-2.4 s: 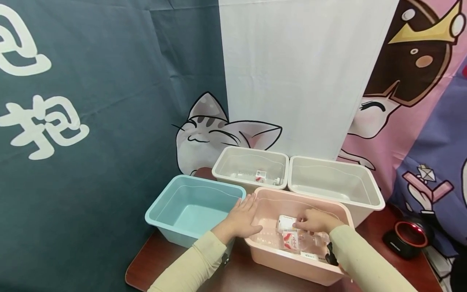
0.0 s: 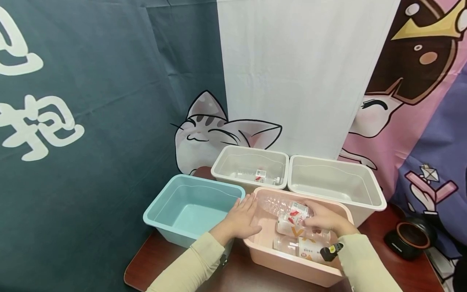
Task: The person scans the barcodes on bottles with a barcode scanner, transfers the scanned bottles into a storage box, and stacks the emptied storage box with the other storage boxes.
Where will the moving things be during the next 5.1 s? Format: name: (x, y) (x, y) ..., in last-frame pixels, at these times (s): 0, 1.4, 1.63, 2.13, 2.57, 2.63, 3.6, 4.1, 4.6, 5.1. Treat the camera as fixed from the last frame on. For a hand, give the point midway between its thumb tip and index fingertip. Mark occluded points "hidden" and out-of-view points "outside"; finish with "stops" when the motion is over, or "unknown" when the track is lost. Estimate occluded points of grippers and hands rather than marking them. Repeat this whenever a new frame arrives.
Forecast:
clear water bottle with red and white label: (290, 212) (320, 179) (322, 179) (325, 179) (326, 180) (327, 180) (325, 181) (329, 180) stops
right hand: (301, 216) (330, 184) (332, 185) (324, 186) (329, 185) (332, 185) (324, 187) (333, 184) (340, 181) (330, 184)

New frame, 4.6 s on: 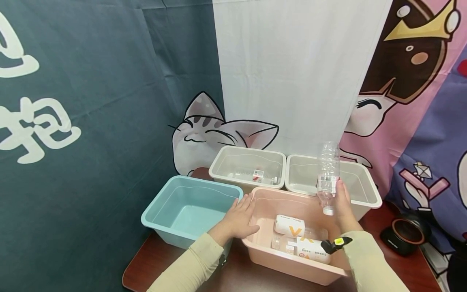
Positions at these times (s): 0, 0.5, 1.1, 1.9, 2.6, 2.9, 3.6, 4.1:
clear water bottle with red and white label: (328, 178) (328, 179) (330, 176) (350, 172) (374, 176) (389, 179) (410, 189) (418, 195)
right hand: (336, 179) (327, 183) (327, 180) (347, 177) (373, 182) (387, 188) (414, 199) (425, 210)

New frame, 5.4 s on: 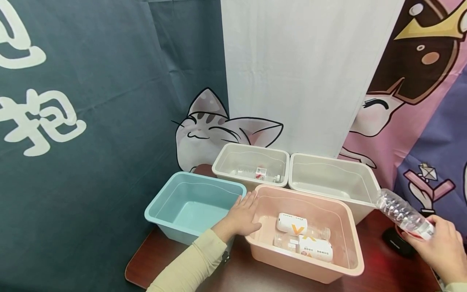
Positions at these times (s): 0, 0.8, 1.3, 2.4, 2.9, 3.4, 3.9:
clear water bottle with red and white label: (409, 218) (401, 230) (398, 235) (400, 239) (405, 230) (398, 213) (384, 200)
right hand: (418, 231) (416, 241) (410, 242) (420, 249) (418, 235) (410, 222) (394, 206)

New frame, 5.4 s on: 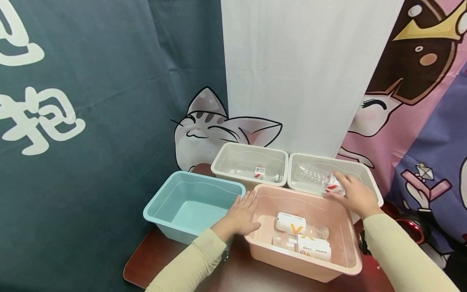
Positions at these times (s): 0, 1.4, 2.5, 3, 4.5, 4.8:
clear water bottle with red and white label: (325, 180) (289, 173) (266, 165) (262, 168) hidden hidden
right hand: (332, 183) (298, 174) (275, 169) (270, 171) (276, 175) (282, 181)

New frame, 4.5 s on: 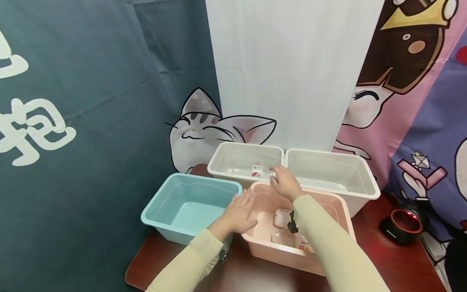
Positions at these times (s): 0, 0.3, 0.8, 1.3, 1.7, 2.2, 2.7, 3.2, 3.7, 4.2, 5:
clear bottle with white and orange label: (299, 242) (299, 242) (299, 242) (299, 242) (299, 242) (298, 243) (296, 246) (295, 240) (296, 233) (293, 226) (294, 205)
right hand: (271, 173) (277, 178) (290, 200) (297, 213) (298, 227) (300, 246) (300, 249) (298, 244) (295, 234) (292, 225) (295, 203)

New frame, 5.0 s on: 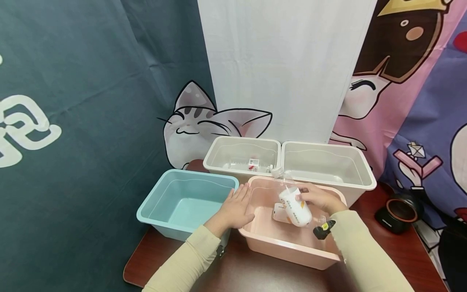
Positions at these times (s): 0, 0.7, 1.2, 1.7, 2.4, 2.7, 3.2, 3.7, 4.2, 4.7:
clear bottle with white and orange label: (292, 200) (304, 184) (303, 183) (306, 181) (310, 178) (312, 178) (314, 179) (315, 179) (317, 177) (323, 173)
right hand: (293, 197) (305, 180) (300, 177) (304, 175) (308, 172) (310, 172) (311, 170) (312, 171) (315, 170) (321, 166)

